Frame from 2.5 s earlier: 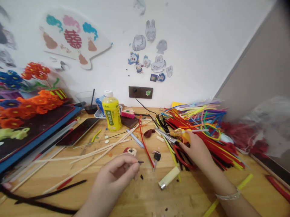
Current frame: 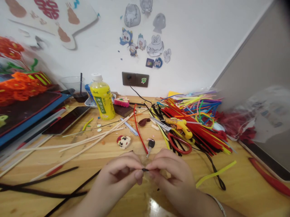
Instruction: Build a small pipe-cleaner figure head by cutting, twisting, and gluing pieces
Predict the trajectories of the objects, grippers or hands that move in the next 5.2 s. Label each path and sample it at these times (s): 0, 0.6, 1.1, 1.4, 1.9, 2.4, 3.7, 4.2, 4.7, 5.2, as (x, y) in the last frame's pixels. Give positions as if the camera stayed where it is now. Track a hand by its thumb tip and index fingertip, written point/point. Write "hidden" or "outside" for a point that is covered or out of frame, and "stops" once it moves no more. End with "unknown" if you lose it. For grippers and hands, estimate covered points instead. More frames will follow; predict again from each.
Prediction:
short black pipe-cleaner piece: (145, 170) (146, 169) (155, 154) (154, 153) (154, 153) (155, 154) (147, 168) (147, 170) stops
tiny black pipe-cleaner snippet: hidden hidden (135, 162) (136, 162) (139, 162) (142, 162) (145, 171) (145, 173) stops
left hand: (142, 173)/(144, 178) (144, 170)/(145, 176) (136, 165)/(135, 164) (135, 162)/(135, 167) (135, 162)/(136, 167) (147, 164)/(140, 163) (146, 171)/(140, 161) (146, 171)/(141, 161) stops
right hand: (149, 169)/(146, 172) (151, 169)/(147, 172) (159, 153)/(156, 157) (158, 153)/(156, 157) (158, 154)/(155, 157) (160, 154)/(156, 157) (155, 172)/(150, 173) (158, 175)/(149, 174) (160, 178)/(149, 174) (161, 182)/(149, 176)

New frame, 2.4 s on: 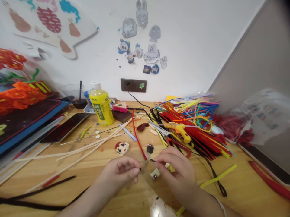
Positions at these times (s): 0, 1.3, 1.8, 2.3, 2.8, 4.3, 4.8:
short black pipe-cleaner piece: (153, 161) (145, 176) (144, 178) stops
tiny black pipe-cleaner snippet: (140, 169) (142, 179) (143, 181) stops
left hand: (145, 171)/(139, 170) (144, 179)/(138, 168) (144, 179)/(139, 169) (144, 180)/(139, 169) (143, 181)/(140, 170) stops
right hand: (157, 160)/(154, 164) (153, 179)/(148, 181) (156, 183)/(147, 182) (157, 186)/(147, 182) (159, 190)/(147, 184) (144, 176)/(144, 177) (144, 179)/(146, 178)

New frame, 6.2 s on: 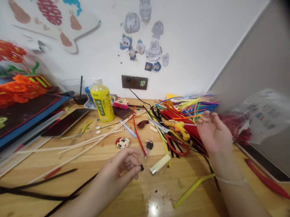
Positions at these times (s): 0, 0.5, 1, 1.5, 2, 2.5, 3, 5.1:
short black pipe-cleaner piece: (142, 167) (142, 170) (140, 166) (133, 175) stops
tiny black pipe-cleaner snippet: (141, 169) (142, 171) (140, 168) (133, 176) stops
left hand: (138, 167)/(139, 158) (138, 168)/(141, 158) (136, 166)/(140, 158) (130, 166)/(137, 160) (151, 158)/(153, 158) (154, 151)/(150, 161) (128, 117)/(128, 132) unknown
right hand: (210, 115)/(212, 116) (142, 165)/(146, 176) (227, 113)/(235, 119) (180, 125)/(179, 131) (153, 150)/(150, 158) (152, 149)/(151, 160) (153, 146)/(151, 150) unknown

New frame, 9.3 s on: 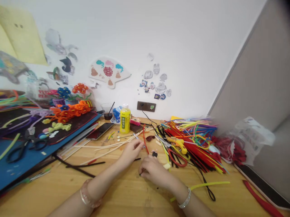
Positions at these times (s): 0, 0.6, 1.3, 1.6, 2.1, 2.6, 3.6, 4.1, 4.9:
short black pipe-cleaner piece: (140, 175) (140, 176) (150, 154) hidden hidden hidden (151, 155) (150, 157) hidden
tiny black pipe-cleaner snippet: (140, 175) (140, 176) hidden hidden hidden hidden (151, 155) hidden hidden
left hand: (144, 143)/(143, 149) (146, 146)/(145, 152) (151, 152)/(147, 160) (149, 150)/(146, 159) (149, 153)/(145, 161) (151, 152)/(150, 157) (146, 148)/(144, 155) (152, 153)/(147, 161) (152, 153)/(146, 160)
right hand: (142, 175)/(140, 175) (142, 174)/(140, 175) (149, 155)/(149, 156) (157, 147)/(154, 152) (151, 154)/(152, 162) (151, 155)/(152, 162) (151, 156)/(153, 164) (150, 156)/(152, 163) (148, 157)/(152, 165)

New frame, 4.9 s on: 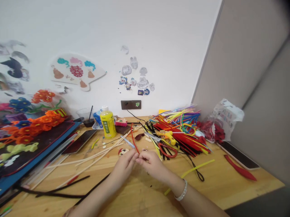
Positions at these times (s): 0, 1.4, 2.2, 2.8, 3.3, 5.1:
red-handled scissors: (161, 142) (161, 142) (161, 142) (161, 142) (162, 142) (156, 148)
right hand: (136, 160)/(142, 166) (163, 132)/(162, 136) (139, 153)/(141, 162) (168, 143)/(165, 143) (163, 148)/(162, 140) (147, 159)/(143, 149)

